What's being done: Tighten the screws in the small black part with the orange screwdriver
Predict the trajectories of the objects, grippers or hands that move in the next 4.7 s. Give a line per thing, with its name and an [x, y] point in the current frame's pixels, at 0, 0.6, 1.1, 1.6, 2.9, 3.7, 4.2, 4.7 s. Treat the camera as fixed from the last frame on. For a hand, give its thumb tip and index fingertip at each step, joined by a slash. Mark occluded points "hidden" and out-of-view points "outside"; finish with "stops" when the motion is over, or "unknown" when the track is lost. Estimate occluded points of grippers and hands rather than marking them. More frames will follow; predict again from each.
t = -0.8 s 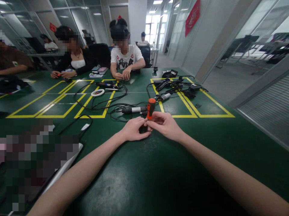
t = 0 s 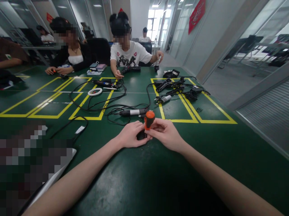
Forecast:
orange and black screwdriver: [149, 122] [146, 117] [146, 118] [141, 118] [148, 119] [148, 118] [145, 123] [154, 120]
right hand: [143, 132]/[145, 130] [142, 131]/[144, 130] [142, 133]/[141, 129] [141, 132]/[140, 128] [141, 131]/[145, 131] [142, 130]/[144, 128] [141, 133]/[142, 132] [149, 130]/[148, 124]

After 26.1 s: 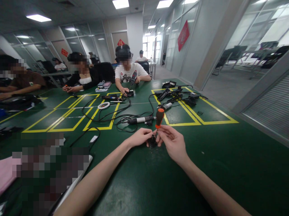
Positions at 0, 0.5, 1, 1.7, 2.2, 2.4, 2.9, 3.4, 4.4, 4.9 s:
right hand: [156, 131]/[155, 128] [155, 132]/[154, 134] [154, 132]/[154, 133] [155, 131]/[154, 131] stops

